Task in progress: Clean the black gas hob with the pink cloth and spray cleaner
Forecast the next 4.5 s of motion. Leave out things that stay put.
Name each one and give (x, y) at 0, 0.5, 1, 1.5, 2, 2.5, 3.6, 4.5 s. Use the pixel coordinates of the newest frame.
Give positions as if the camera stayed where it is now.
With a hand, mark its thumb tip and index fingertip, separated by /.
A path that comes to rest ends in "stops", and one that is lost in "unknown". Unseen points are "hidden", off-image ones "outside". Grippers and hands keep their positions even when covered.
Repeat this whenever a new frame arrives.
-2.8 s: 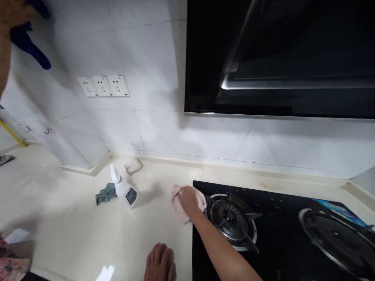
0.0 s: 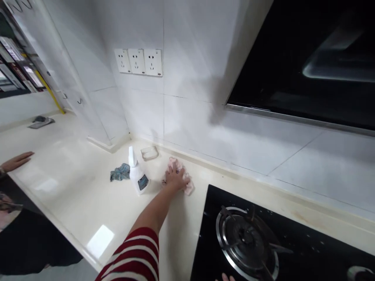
pink cloth: (179, 176) (170, 236) (97, 210) outside outside outside outside outside
left hand: (188, 178)/(182, 170) (177, 254)/(173, 227) (109, 213)/(103, 206) outside outside outside (187, 279)/(189, 261) outside/(190, 267)

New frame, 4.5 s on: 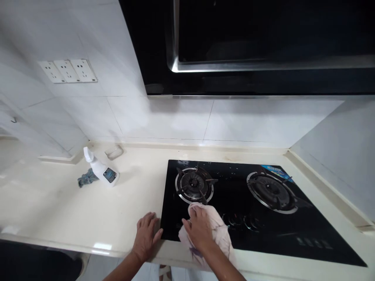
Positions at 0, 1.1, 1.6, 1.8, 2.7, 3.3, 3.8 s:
pink cloth: (210, 233) (193, 225) (213, 233) (214, 220) (215, 228) (209, 240) (178, 212)
right hand: (185, 218)/(189, 207) (169, 210)/(174, 197) (206, 218)/(208, 206) (212, 201)/(212, 190) (215, 207)/(211, 197) (191, 227)/(193, 215) (157, 192)/(164, 182)

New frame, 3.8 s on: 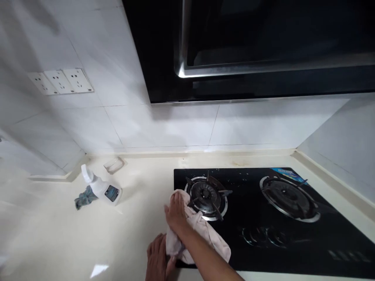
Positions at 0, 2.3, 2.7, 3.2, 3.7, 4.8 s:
pink cloth: (192, 230) outside outside outside (351, 242) outside
left hand: (172, 255)/(169, 237) (297, 266)/(305, 254) outside outside (337, 250)/(327, 231) outside/(277, 270)
right hand: (166, 208)/(172, 196) outside outside outside (331, 235)/(318, 217) unknown

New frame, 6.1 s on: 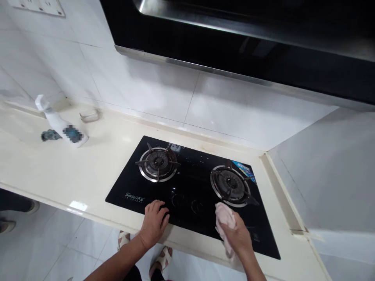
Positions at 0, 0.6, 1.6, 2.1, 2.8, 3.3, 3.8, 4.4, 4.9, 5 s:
pink cloth: (226, 224) (225, 232) (197, 190) (200, 190) (204, 189) (192, 175) (199, 169) (175, 151) (140, 144) (148, 144)
right hand: (221, 219)/(226, 209) (221, 222)/(220, 210) (195, 189)/(200, 180) unknown

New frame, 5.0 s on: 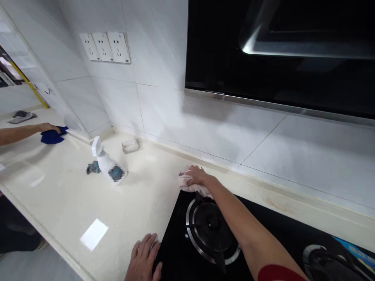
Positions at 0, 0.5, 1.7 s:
pink cloth: (193, 183) (254, 212) hidden
right hand: (189, 186)/(184, 178) (247, 211)/(241, 200) unknown

